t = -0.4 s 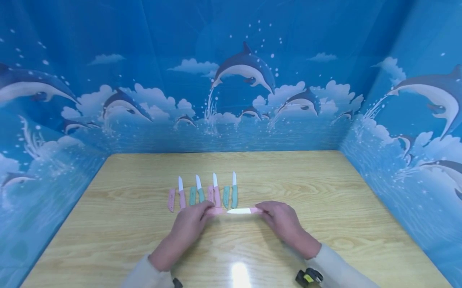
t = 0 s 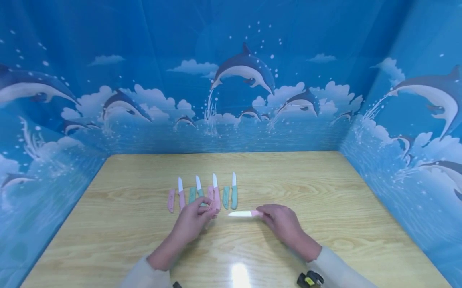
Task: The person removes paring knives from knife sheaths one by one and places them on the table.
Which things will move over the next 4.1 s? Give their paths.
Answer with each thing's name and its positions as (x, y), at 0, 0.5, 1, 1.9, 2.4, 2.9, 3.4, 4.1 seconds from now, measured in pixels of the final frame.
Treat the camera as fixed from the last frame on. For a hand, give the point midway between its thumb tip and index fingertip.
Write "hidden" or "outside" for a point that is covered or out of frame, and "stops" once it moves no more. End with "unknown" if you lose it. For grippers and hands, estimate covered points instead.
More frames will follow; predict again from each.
pink paring knife: (253, 214) (254, 214) (254, 211) (255, 203) (256, 198) (258, 185) (254, 185) (250, 191)
pink knife sheath: (212, 211) (209, 216) (209, 217) (215, 219) (223, 210) (240, 193) (244, 191) (245, 197)
left hand: (213, 208) (209, 210) (210, 211) (216, 213) (222, 204) (239, 187) (243, 186) (244, 188)
right hand: (258, 214) (259, 215) (258, 213) (253, 211) (254, 204) (256, 192) stops

